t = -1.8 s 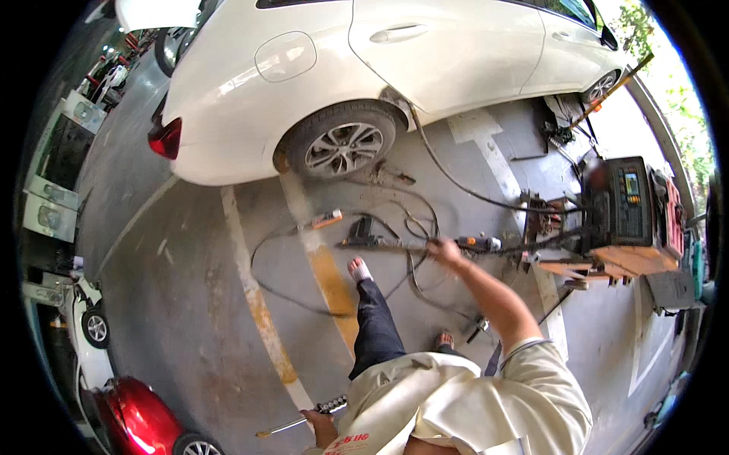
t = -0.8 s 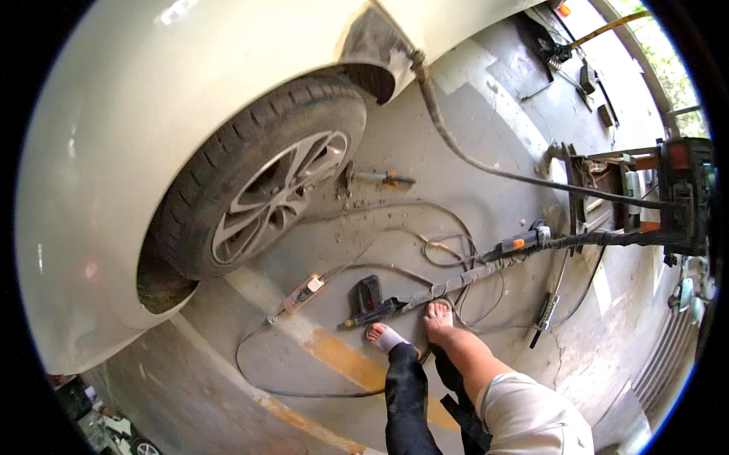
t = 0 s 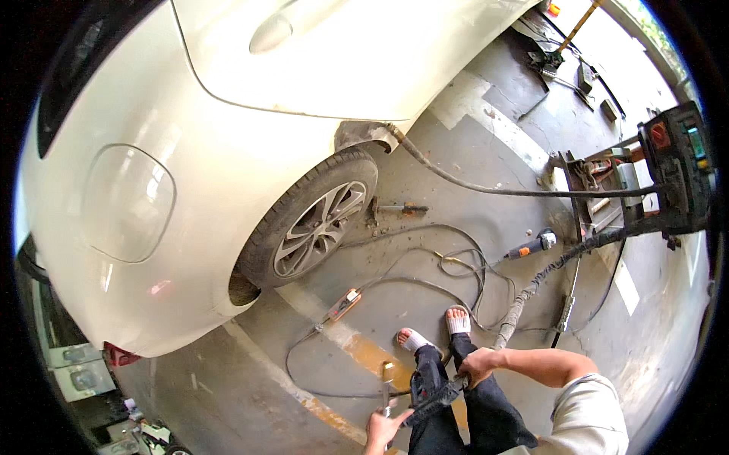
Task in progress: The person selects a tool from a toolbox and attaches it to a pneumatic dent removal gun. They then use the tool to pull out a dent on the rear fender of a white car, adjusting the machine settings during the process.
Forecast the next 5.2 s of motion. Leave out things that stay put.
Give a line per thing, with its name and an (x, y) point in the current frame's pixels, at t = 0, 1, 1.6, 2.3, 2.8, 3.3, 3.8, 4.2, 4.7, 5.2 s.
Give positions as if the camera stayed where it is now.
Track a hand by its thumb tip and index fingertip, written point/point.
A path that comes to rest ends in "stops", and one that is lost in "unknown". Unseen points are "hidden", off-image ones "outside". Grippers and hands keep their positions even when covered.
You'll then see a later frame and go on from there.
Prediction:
black dent puller gun with red trigger: (433, 402) (520, 452) (496, 431) (587, 362) (518, 305) (494, 302) (484, 310) (480, 312) (482, 315) (498, 323)
chrome slide hammer with brass tip: (386, 400) outside outside (479, 283) (432, 219) (413, 219) (409, 218) (406, 221) (408, 223) (421, 242)
left hand: (406, 411)/(395, 411) (298, 446)/(339, 450) outside (473, 256)/(488, 282) (434, 197)/(442, 228) (417, 198)/(423, 226) (416, 200)/(420, 227) (412, 204)/(414, 230) (422, 212)/(427, 235) (437, 229)/(443, 256)
right hand: (469, 386)/(460, 372) (512, 433)/(483, 433) (492, 423)/(475, 419) (568, 377)/(560, 379) (528, 340)/(517, 344) (509, 342)/(498, 346) (495, 351)/(482, 355) (489, 352)/(476, 356) (492, 355)/(473, 358) (506, 359)/(492, 364)

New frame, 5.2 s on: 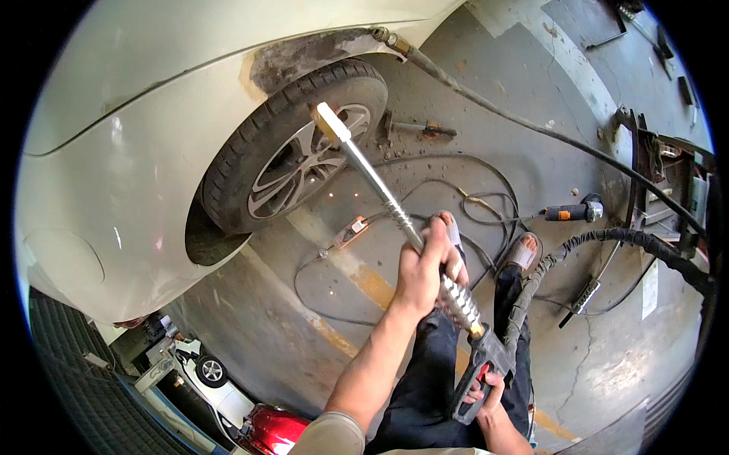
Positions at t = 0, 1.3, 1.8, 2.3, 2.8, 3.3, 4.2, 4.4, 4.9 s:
black dent puller gun with red trigger: (486, 358) (470, 347) (475, 343) (472, 344) (475, 342) (474, 345) (478, 351) (478, 350) (481, 356)
chrome slide hammer with brass tip: (410, 233) (374, 202) (397, 211) (382, 201) (381, 200) (386, 201) (388, 200) (382, 199) (379, 203)
left hand: (438, 220)/(441, 256) (388, 172)/(409, 187) (410, 202)/(421, 241) (398, 196)/(410, 236) (370, 178)/(396, 198) (404, 211)/(418, 217) (409, 180)/(388, 223) (404, 178)/(383, 220) (407, 187)/(385, 232)
right hand: (491, 375)/(475, 373) (476, 368)/(459, 369) (481, 364)/(468, 366) (479, 365)/(464, 370) (479, 365)/(462, 360) (480, 368)/(468, 365) (483, 373)/(471, 373) (483, 372)/(471, 372) (487, 378)/(474, 377)

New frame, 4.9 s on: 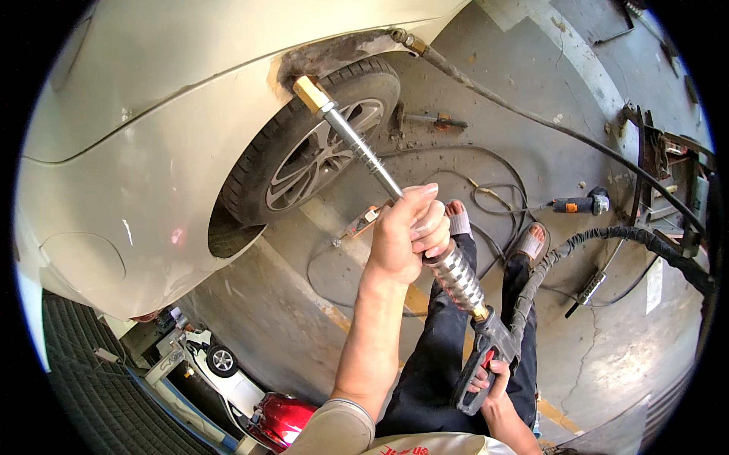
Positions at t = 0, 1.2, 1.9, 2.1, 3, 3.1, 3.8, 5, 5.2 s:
black dent puller gun with red trigger: (491, 342) (494, 350) (501, 351) (498, 348) (499, 344) (499, 343) (513, 355) (512, 348) (517, 349)
chrome slide hammer with brass tip: (400, 200) (395, 201) (401, 203) (394, 205) (404, 198) (403, 198) (407, 198) (415, 207) (432, 202)
left hand: (425, 185)/(405, 227) (416, 187)/(401, 228) (412, 211)/(445, 221) (365, 191)/(415, 182) (422, 175)/(432, 203) (422, 174)/(431, 202) (430, 171)/(439, 198) (439, 194)/(440, 212) (454, 177)/(440, 222)
right hand: (496, 364)/(483, 362) (499, 372)/(479, 370) (506, 372)/(489, 371) (505, 371)/(489, 371) (502, 365)/(491, 369) (502, 365)/(492, 372) (520, 380)/(502, 383) (518, 372)/(507, 371) (524, 372)/(510, 371)

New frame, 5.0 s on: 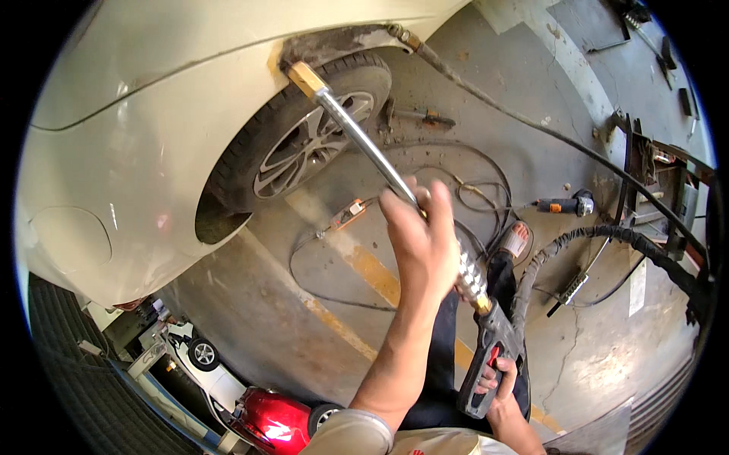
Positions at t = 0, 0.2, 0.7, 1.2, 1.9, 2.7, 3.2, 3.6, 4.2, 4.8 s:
chrome slide hammer with brass tip: (403, 190) (420, 186) (403, 173) (401, 174) (400, 172) (396, 180) (418, 183) (408, 169) stops
left hand: (428, 177)/(427, 196) (442, 162)/(427, 205) (419, 149)/(408, 192) (417, 150)/(404, 195) (417, 149)/(402, 195) (366, 156)/(411, 178) (423, 150)/(423, 197) (413, 139)/(414, 187) (413, 139)/(412, 185) (388, 119)/(426, 141)

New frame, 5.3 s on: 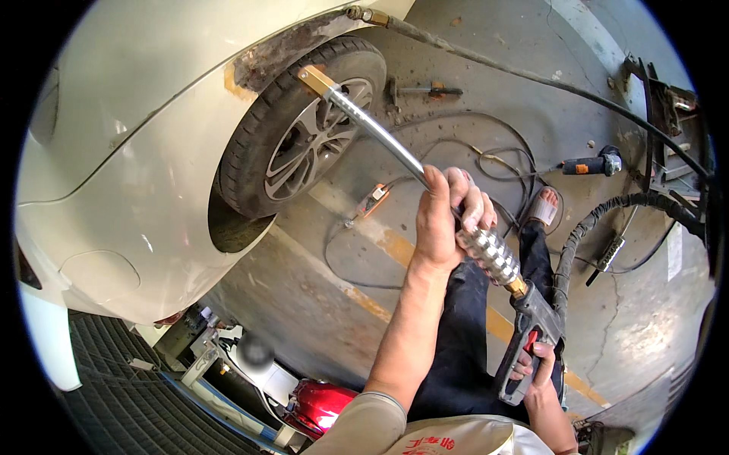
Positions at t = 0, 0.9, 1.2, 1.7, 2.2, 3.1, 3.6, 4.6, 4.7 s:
chrome slide hammer with brass tip: (424, 176) (402, 158) (401, 158) (400, 158) (399, 159) (415, 163) (400, 153) (425, 186) (435, 198)
left hand: (424, 170)/(457, 204) (398, 144)/(431, 186) unknown

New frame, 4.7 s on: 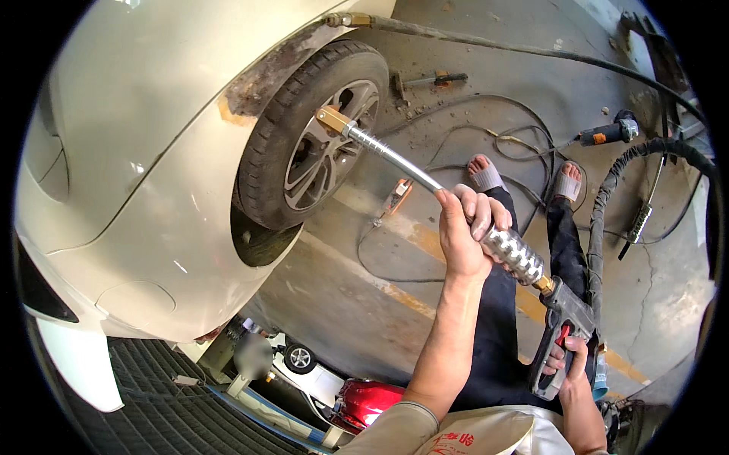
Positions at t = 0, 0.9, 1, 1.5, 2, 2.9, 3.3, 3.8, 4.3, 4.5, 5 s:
black dent puller gun with red trigger: (566, 316) (548, 295) (547, 294) (546, 300) (557, 305) (549, 295) (550, 295) (550, 298) (568, 320) (568, 309) (555, 290)
chrome slide hammer with brass tip: (442, 193) (404, 157) (403, 156) (402, 157) (427, 174) (414, 159) (407, 152) (406, 150) (448, 188) (449, 173) (418, 145)
left hand: (432, 187)/(468, 209) (383, 151)/(428, 173) (383, 151)/(428, 172) (383, 150)/(427, 170) (422, 162)/(451, 179) unknown
right hand: (570, 338)/(557, 336) (553, 324)/(541, 322) (552, 324)/(539, 322) (553, 329)/(535, 328) (561, 328)/(550, 326) (556, 323)/(546, 323) (557, 323)/(545, 321) (555, 328)/(539, 325) (570, 342)/(561, 341) (571, 336)/(560, 332) (559, 320)/(548, 317)

